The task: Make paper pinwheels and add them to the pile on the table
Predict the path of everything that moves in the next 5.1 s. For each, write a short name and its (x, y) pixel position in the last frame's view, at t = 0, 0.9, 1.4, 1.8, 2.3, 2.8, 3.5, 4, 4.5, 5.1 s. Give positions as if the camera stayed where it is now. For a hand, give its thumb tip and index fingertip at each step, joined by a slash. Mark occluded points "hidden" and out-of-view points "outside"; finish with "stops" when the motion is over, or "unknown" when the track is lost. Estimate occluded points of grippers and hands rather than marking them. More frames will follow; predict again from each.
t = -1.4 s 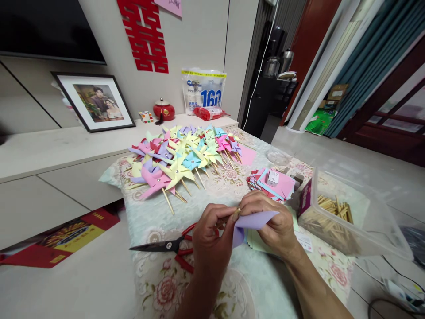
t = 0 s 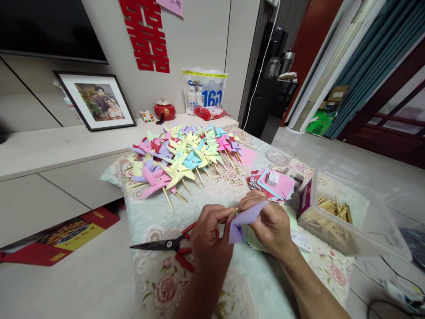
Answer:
purple paper pinwheel on a stick: (244, 219) (245, 218) (248, 219) (249, 221) (241, 210) (242, 198) (241, 203) (237, 202) (247, 202) (231, 196)
left hand: (232, 218)/(236, 212) (230, 220)/(237, 214) (229, 223)/(239, 216) (230, 224)/(241, 218) (238, 220)/(241, 209) (252, 211)/(243, 205) (248, 217)/(243, 210) (243, 215)/(238, 209) (247, 216)/(243, 208) (241, 209)/(231, 202)
right hand: (245, 210)/(240, 213) (245, 211)/(236, 210) (247, 209)/(238, 211) (251, 210)/(241, 214) (250, 203)/(248, 193) (261, 191)/(257, 179) (252, 196)/(242, 192) (256, 197)/(246, 187) (245, 199)/(250, 205) (243, 201)/(241, 197)

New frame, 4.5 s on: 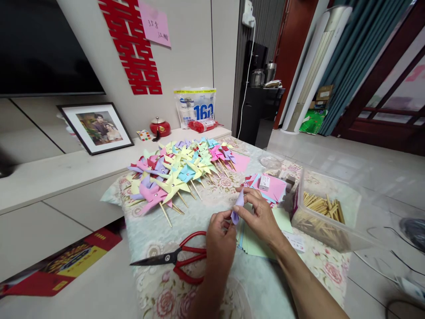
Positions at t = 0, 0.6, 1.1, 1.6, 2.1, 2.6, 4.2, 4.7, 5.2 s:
purple paper pinwheel on a stick: (238, 208) (221, 204) (219, 203) (219, 203) (222, 204) (202, 197) (233, 144) (231, 149) (229, 154)
left hand: (239, 222)/(234, 214) (229, 215)/(222, 210) (227, 214)/(221, 205) (228, 214)/(222, 210) (234, 217)/(227, 210) (215, 207)/(211, 205) unknown
right hand: (235, 206)/(240, 211) (232, 208)/(231, 204) (231, 210)/(228, 203) (231, 209)/(228, 201) (231, 209)/(227, 206) (222, 222)/(224, 229) (240, 157)/(243, 155) unknown

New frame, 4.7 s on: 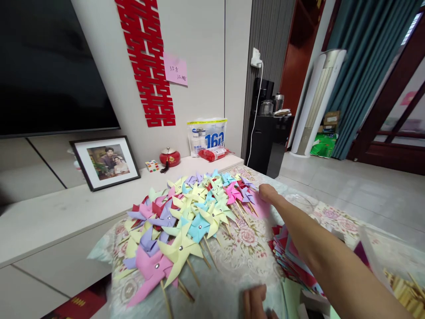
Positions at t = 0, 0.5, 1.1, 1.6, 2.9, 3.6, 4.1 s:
pink paper square: (298, 253) (298, 253) (319, 257) (311, 249) (311, 247) (307, 246) (307, 245)

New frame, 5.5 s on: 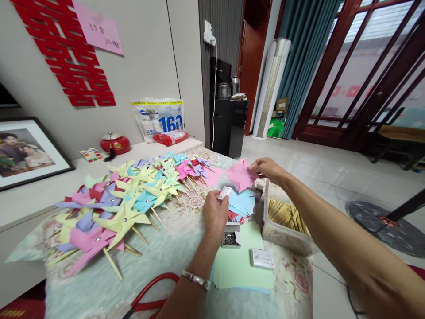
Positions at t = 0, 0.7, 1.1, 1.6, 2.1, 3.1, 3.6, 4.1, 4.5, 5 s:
pink paper square: (241, 175) (241, 171) (240, 170) (235, 192) (233, 194) (232, 164) (180, 208) (181, 226) (177, 247) (189, 285)
small white box: (226, 193) (239, 198) (240, 198) (212, 200) (215, 207) (239, 199) stops
left hand: (225, 197)/(220, 192) (231, 200)/(231, 193) (237, 204)/(234, 196) (213, 205)/(206, 198) (214, 213)/(206, 206) (228, 201)/(227, 194) (194, 237)/(185, 216) (174, 232)/(165, 223) (176, 259)/(165, 236) (176, 318)/(181, 303)
right hand: (246, 171)/(253, 170) (246, 166)/(252, 166) (244, 166)/(250, 167) (237, 183)/(243, 183) (240, 185)/(242, 185) (241, 160)/(249, 162) (194, 206)/(201, 212) (193, 224)/(198, 205) (190, 251)/(186, 237) (214, 282)/(203, 291)

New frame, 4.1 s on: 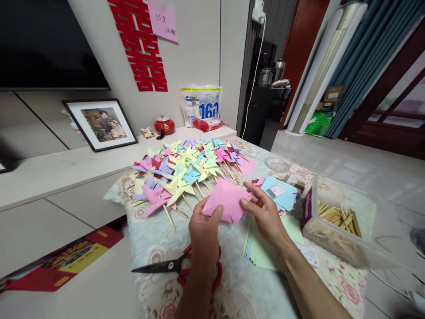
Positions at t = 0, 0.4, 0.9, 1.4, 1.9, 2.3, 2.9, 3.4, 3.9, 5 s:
pink paper square: (227, 200) (225, 217) (236, 250) (241, 305) (239, 304) (240, 303) (240, 305) (240, 304) (241, 303) outside
left hand: (222, 203)/(211, 195) (224, 225)/(213, 205) (225, 271)/(229, 261) outside/(235, 318) outside outside outside outside/(236, 316) outside/(236, 315) (239, 311)/(242, 317)
right hand: (241, 200)/(242, 185) (236, 222)/(233, 210) (259, 254)/(249, 258) outside/(270, 313) outside outside outside/(263, 317) (273, 318)/outside outside/(261, 309) outside

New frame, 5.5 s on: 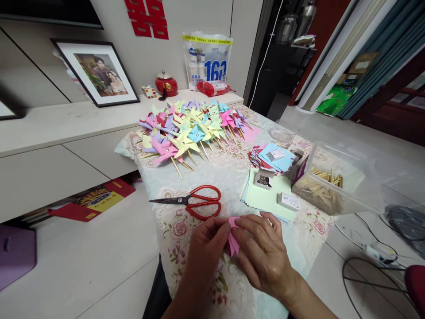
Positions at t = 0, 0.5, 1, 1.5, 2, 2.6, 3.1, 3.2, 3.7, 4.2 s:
pink paper square: (233, 237) (237, 230) (232, 231) (232, 233) (232, 234) (225, 229) (220, 229) (223, 226) (212, 270) (203, 236)
left hand: (231, 224)/(234, 229) (230, 233)/(235, 230) (229, 240)/(236, 237) (240, 275)/(236, 247) (238, 274)/(232, 245) (206, 259)/(209, 239) (205, 256)/(206, 239) (204, 254)/(204, 238) (207, 254)/(215, 244) (196, 236)/(198, 225)
right hand: (238, 248)/(233, 232) (245, 229)/(239, 229) (245, 238)/(238, 238) (242, 266)/(235, 246) (241, 263)/(236, 245) (240, 242)/(230, 236) (240, 237)/(225, 229) (243, 231)/(227, 222) (213, 248)/(199, 257) (208, 209)/(200, 206)

